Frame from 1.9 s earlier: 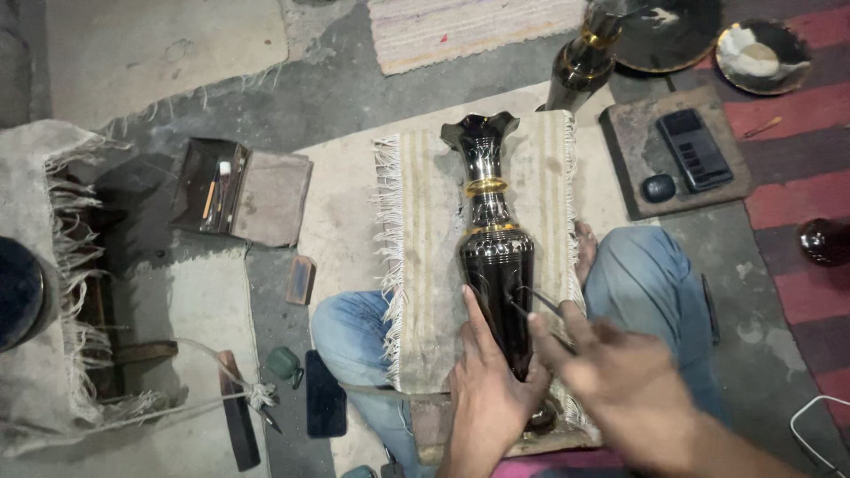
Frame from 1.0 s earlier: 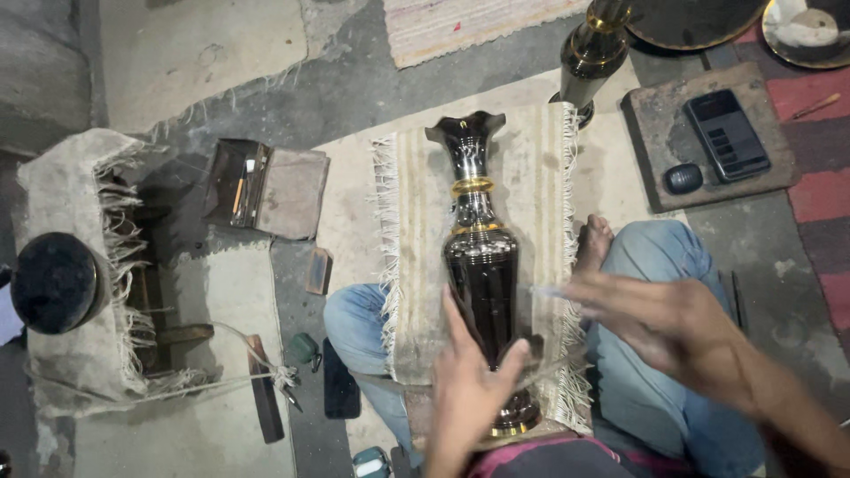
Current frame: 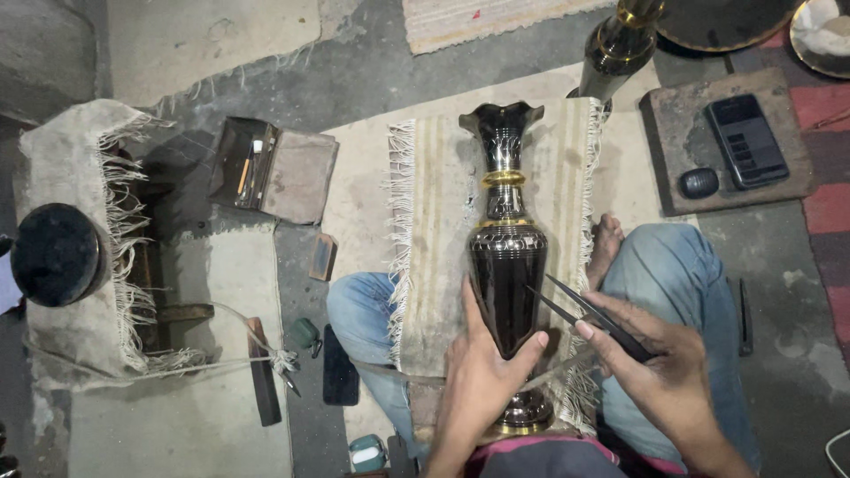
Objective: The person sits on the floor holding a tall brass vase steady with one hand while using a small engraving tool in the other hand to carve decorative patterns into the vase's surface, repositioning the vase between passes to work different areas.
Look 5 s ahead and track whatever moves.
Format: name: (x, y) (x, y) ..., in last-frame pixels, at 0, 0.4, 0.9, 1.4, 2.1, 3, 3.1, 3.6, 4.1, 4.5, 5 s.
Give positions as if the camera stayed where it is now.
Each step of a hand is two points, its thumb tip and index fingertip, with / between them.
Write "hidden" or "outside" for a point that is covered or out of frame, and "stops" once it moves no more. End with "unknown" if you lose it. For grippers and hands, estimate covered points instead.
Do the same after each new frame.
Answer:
black and gold brass vase with fluted rim: (507, 266) (511, 264) (513, 263) (515, 263) (513, 262) (528, 261) (527, 261) (528, 263) (522, 262) (516, 259) (516, 254)
dark metal two-pronged engraving divider: (594, 319) (601, 323) (599, 320) (601, 320) (598, 322) (568, 298) (569, 298) (582, 287) (596, 276) (587, 299) (579, 298)
left hand: (543, 336)/(456, 276) (548, 353)/(507, 285) (557, 367)/(538, 297) (560, 365)/(538, 293) (557, 363)/(537, 293) (558, 359)/(478, 287) (561, 361)/(475, 286) (555, 379)/(479, 290) (558, 354)/(475, 288) (550, 351)/(470, 284) (552, 346)/(470, 279)
right hand: (585, 331)/(589, 294) (596, 338)/(602, 296) (599, 342)/(602, 299) (600, 342)/(607, 300) (594, 341)/(601, 300) (594, 343)/(570, 312) (592, 348)/(591, 329) (585, 349)/(601, 335) (631, 283)/(578, 257) (598, 324)/(591, 292) (578, 303)/(599, 277)

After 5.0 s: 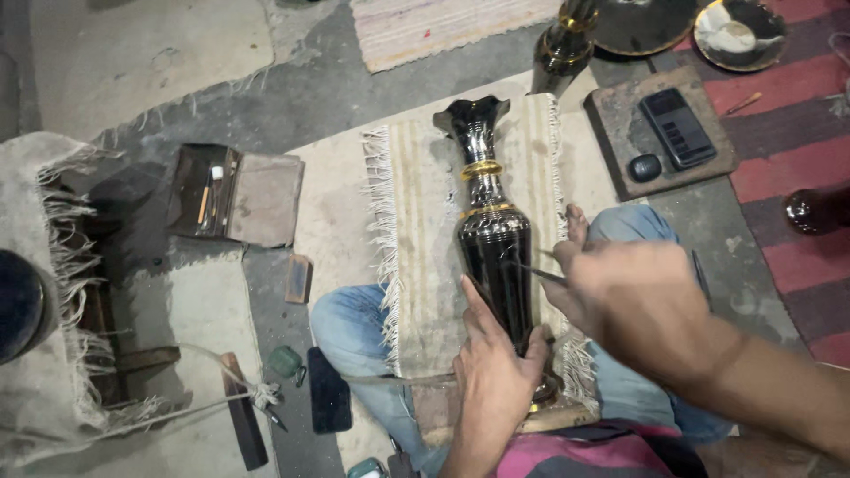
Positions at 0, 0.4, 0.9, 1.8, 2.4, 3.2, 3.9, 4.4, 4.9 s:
black and gold brass vase with fluted rim: (495, 248) (497, 250) (495, 252) (458, 264) (463, 263) (477, 264) (492, 261) stops
dark metal two-pronged engraving divider: (560, 280) (533, 294) (568, 277) (581, 287) (568, 302) (577, 305) (583, 314) stops
left hand: (542, 332)/(454, 278) (545, 336)/(476, 276) (539, 339)/(450, 283) (503, 318)/(440, 270) (503, 323)/(448, 266) (512, 326)/(431, 279) (533, 342)/(516, 281) stops
right hand: (561, 285)/(576, 258) (541, 329)/(533, 295) (626, 307)/(581, 289) (583, 298)/(570, 269) (569, 312)/(558, 285) (571, 318)/(564, 288) (570, 327)/(571, 288) stops

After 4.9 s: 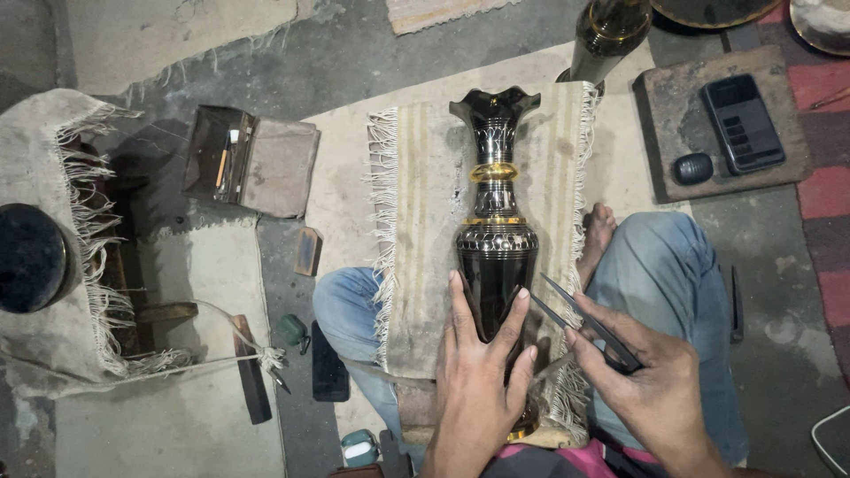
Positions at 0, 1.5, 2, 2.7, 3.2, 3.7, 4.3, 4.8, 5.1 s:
black and gold brass vase with fluted rim: (497, 260) (470, 264) (433, 268) (481, 263) (520, 252) (520, 249) (517, 251) stops
dark metal two-pronged engraving divider: (588, 327) (542, 327) (484, 343) (548, 318) (591, 291) stops
left hand: (531, 351)/(524, 288) (503, 355)/(491, 294) (462, 366)/(444, 301) (514, 352)/(443, 284) (557, 350)/(524, 277) (562, 349)/(546, 278) (561, 347)/(546, 279) (554, 346)/(542, 280) (552, 348)/(523, 276)
right hand: (578, 343)/(583, 298) (533, 343)/(548, 311) (477, 358)/(492, 321) (567, 357)/(536, 300) (635, 334)/(574, 284) (642, 340)/(584, 283) (624, 325)/(579, 274) (606, 323)/(592, 277) (599, 318)/(584, 270)

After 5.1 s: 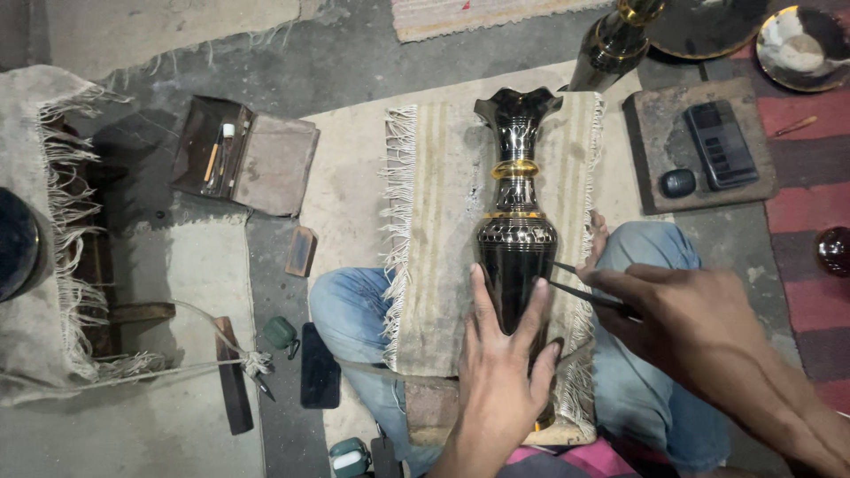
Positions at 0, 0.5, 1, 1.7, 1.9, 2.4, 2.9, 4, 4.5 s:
black and gold brass vase with fluted rim: (517, 254) (524, 255) (528, 256) (517, 254) (512, 252) (515, 247) (517, 248) (503, 253) (495, 252)
dark metal two-pronged engraving divider: (598, 292) (585, 287) (562, 292) (590, 282) (582, 295) (583, 284) (547, 304) (594, 338) (581, 362)
left hand: (555, 348)/(530, 276) (555, 350)/(484, 273) (561, 355)/(489, 277) (546, 352)/(479, 272) (541, 349)/(477, 271) (545, 342)/(476, 265) (553, 346)/(492, 276) (523, 349)/(450, 285) (527, 361)/(468, 290)
right hand: (601, 318)/(586, 272) (628, 310)/(581, 279) (603, 310)/(607, 307) (619, 316)/(589, 266) (580, 313)/(585, 301) (577, 300)/(592, 254) (557, 355)/(539, 299) (589, 359)/(585, 314) (574, 378)/(578, 338)

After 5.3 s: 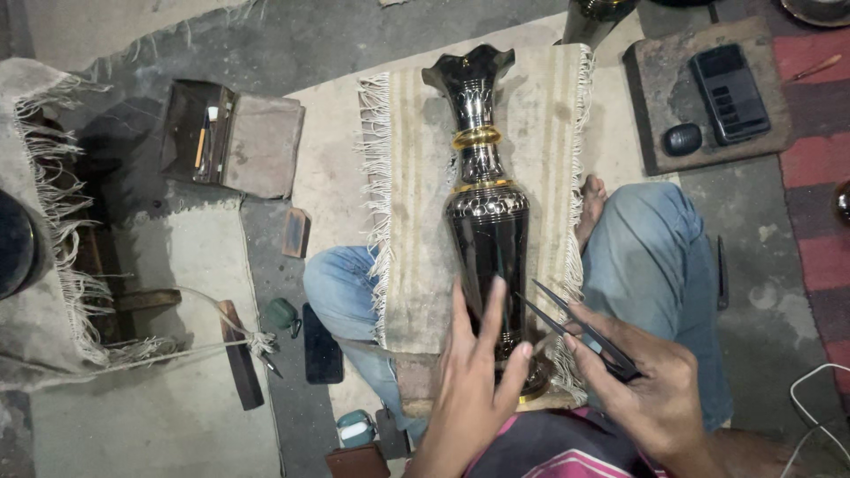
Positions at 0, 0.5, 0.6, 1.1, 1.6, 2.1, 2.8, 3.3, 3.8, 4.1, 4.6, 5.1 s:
dark metal two-pronged engraving divider: (583, 331) (586, 336) (587, 336) (586, 336) (565, 328) (572, 335) (573, 336) (575, 337) (575, 339) (576, 339) (561, 320) (580, 301)
left hand: (527, 343)/(489, 273) (528, 360)/(516, 299) (528, 360)/(517, 300) (529, 362)/(518, 300) (518, 345)/(500, 273) (523, 344)/(523, 286) (524, 344)/(524, 287) (525, 345)/(526, 289) (526, 343)/(527, 291) (525, 343)/(526, 291) (533, 339)/(454, 255) (547, 331)/(456, 250)
right hand: (576, 350)/(579, 304) (577, 354)/(584, 310) (578, 353)/(585, 311) (576, 351)/(585, 312) (609, 371)/(556, 328) (600, 378)/(566, 342) (605, 384)/(573, 343) (605, 384)/(581, 349) (604, 389)/(582, 352) (603, 389)/(578, 350) (607, 368)/(557, 305) (600, 334)/(563, 282)

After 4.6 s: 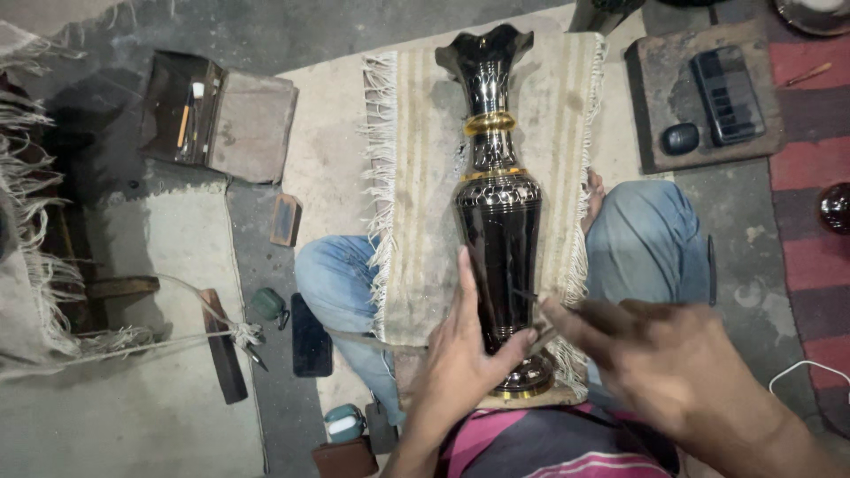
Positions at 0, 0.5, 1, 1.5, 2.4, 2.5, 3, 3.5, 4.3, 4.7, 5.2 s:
dark metal two-pronged engraving divider: (560, 315) (579, 296) (550, 306) (581, 284) (558, 274) (571, 272) (574, 279) (558, 303) (562, 287) (560, 289) hidden
left hand: (532, 334)/(454, 247) (545, 326)/(456, 242) (546, 324)/(457, 249) (546, 327)/(453, 249) (540, 323)/(449, 244) (541, 321)/(449, 243) (534, 319)/(446, 238) (531, 318)/(441, 239) (546, 313)/(444, 233) (543, 314)/(445, 239) (537, 323)/(497, 252)
right hand: (605, 363)/(556, 300) (599, 329)/(563, 277) (581, 325)/(580, 309) (635, 292)/(560, 270) (590, 288)/(551, 266) (596, 288)/(552, 261) (581, 310)/(560, 259) (556, 321)/(561, 313) (555, 315)/(558, 279) (559, 317)/(555, 277) (526, 342)/(529, 311)

